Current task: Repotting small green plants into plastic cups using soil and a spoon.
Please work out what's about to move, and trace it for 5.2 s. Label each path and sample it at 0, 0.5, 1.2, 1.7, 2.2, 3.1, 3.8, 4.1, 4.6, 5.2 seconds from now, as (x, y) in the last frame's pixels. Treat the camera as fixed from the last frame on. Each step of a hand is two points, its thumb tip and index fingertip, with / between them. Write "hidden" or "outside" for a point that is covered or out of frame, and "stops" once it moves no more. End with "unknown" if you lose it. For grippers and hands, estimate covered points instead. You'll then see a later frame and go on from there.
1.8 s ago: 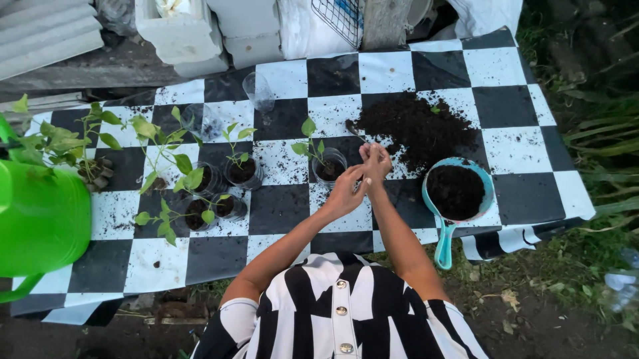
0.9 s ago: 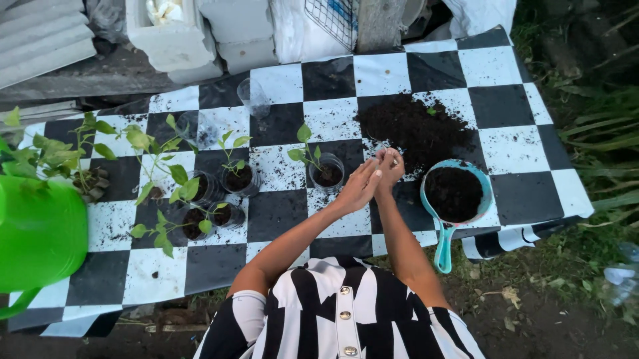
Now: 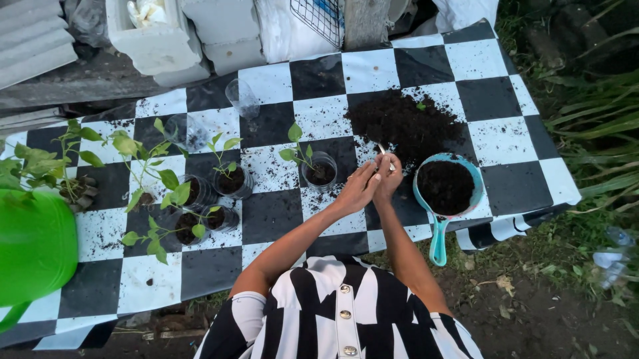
metal spoon: (380, 148) (376, 152) (347, 161) (348, 177) (344, 180) (335, 177) (379, 165) (386, 160) (381, 157) (377, 151)
small green seedling in a clear plastic cup: (306, 160) (306, 160) (306, 160) (316, 164) (323, 166) (323, 165) (319, 160) stops
left hand: (381, 177)/(377, 163) (347, 183)/(337, 163) (325, 183)/(299, 165) (323, 178)/(306, 159) (325, 182)/(314, 160) (319, 183)/(312, 161) (340, 193)/(347, 181) (384, 169)/(389, 176) (389, 161)/(391, 167) (385, 158)/(388, 163)
right hand: (386, 155)/(385, 153) (385, 162)/(383, 159) (363, 178)/(359, 174) (363, 194)/(358, 191) (354, 193)/(349, 190) (348, 187)/(338, 185) (393, 179)/(390, 175) (390, 172)/(389, 170) (398, 168)/(393, 167) (385, 166)/(378, 175)

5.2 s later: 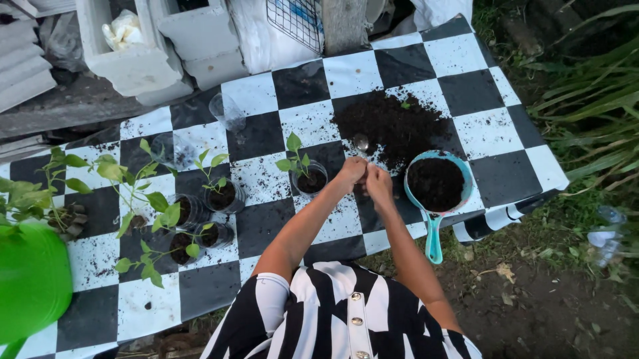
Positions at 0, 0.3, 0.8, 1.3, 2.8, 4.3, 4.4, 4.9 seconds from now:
metal spoon: (362, 150) (365, 152) (361, 152) (367, 148) (375, 145) (341, 190) (339, 191) (329, 194)
left hand: (371, 155)/(375, 161) (372, 157)/(375, 162) (373, 155)/(377, 160) (376, 149)/(380, 155) (377, 159)/(381, 164) (323, 199)/(328, 197) (310, 195)/(314, 191) (302, 180)/(300, 174)
right hand: (371, 164)/(365, 173) (371, 167)/(364, 175) (366, 161)/(363, 169) (371, 157)/(365, 163) (376, 164)/(369, 170) (351, 212)/(344, 221) (349, 212)/(342, 222) (342, 216)/(335, 225)

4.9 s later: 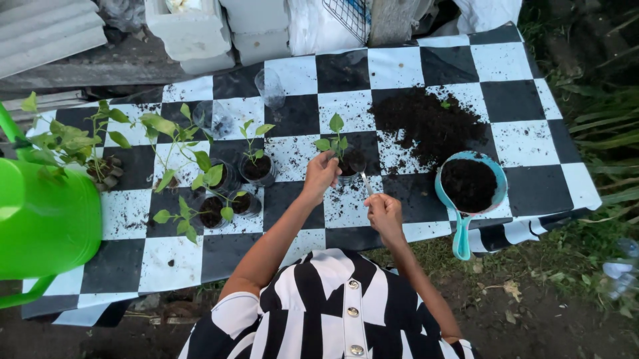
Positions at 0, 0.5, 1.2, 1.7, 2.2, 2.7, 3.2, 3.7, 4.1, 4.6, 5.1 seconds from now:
metal spoon: (362, 175) (363, 174) (360, 175) (357, 178) (358, 177) (359, 177) (367, 168) (380, 168) (381, 164) (365, 164) (359, 158)
left hand: (336, 159)/(334, 154) (343, 163)/(341, 157) (341, 167)/(341, 162) (339, 167)/(342, 163) (335, 164)/(340, 162) (333, 166)/(337, 161) (339, 171)/(344, 167) (360, 180)/(365, 178) (332, 166)/(332, 160) (339, 154)/(338, 153) (334, 154)/(335, 157)
right hand: (372, 198)/(364, 205) (371, 199)/(363, 204) (362, 192)/(364, 202) (360, 194)/(364, 199) (361, 194)/(366, 203) (363, 195)/(369, 206) (372, 195)/(367, 201) (387, 195)/(377, 197) (387, 194)/(377, 197) (375, 182)/(375, 191) (371, 159)/(367, 163)

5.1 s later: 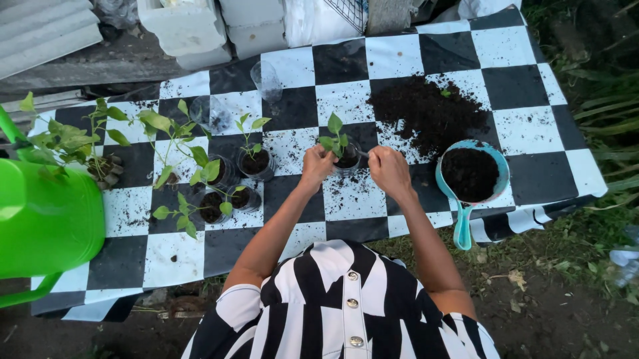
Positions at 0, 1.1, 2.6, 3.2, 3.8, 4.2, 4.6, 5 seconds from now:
metal spoon: (360, 153) (367, 149) (358, 170) (405, 170) (414, 163) (428, 163) (467, 169) (498, 187)
left hand: (336, 149)/(337, 152) (338, 150)/(339, 155) (343, 153)/(340, 153) (372, 181)/(372, 183) (413, 181)/(419, 178) (424, 186)/(431, 180) (443, 195)/(449, 195) (456, 198)/(461, 198)
right hand: (373, 154)/(369, 157) (380, 152)/(380, 161) (365, 184)/(365, 177) (422, 187)/(415, 185) (432, 180)/(427, 177) (447, 187)/(438, 182) (486, 193)/(477, 189) (512, 206)/(506, 205)

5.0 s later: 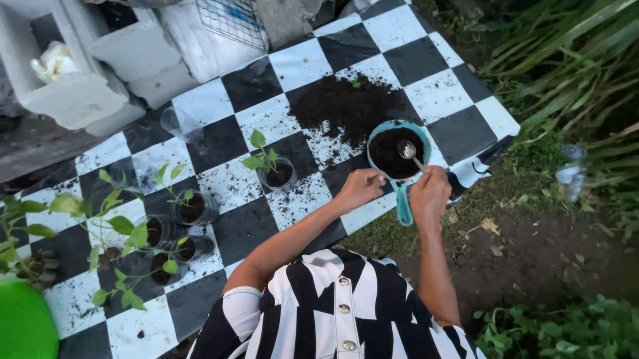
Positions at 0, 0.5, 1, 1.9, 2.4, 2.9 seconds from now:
metal spoon: (412, 157) (410, 166) (398, 159) (390, 163) (396, 164) (397, 159)
left hand: (381, 179)/(387, 177) (402, 195)/(400, 185) (388, 189)/(384, 179) (386, 186)/(384, 174) (392, 186)/(395, 181) (394, 184)/(396, 180)
right hand: (428, 170)/(425, 170) (420, 175)/(419, 176) (412, 162)/(407, 164) (413, 168)/(403, 168) (424, 174)/(413, 170) (424, 174)/(414, 171)

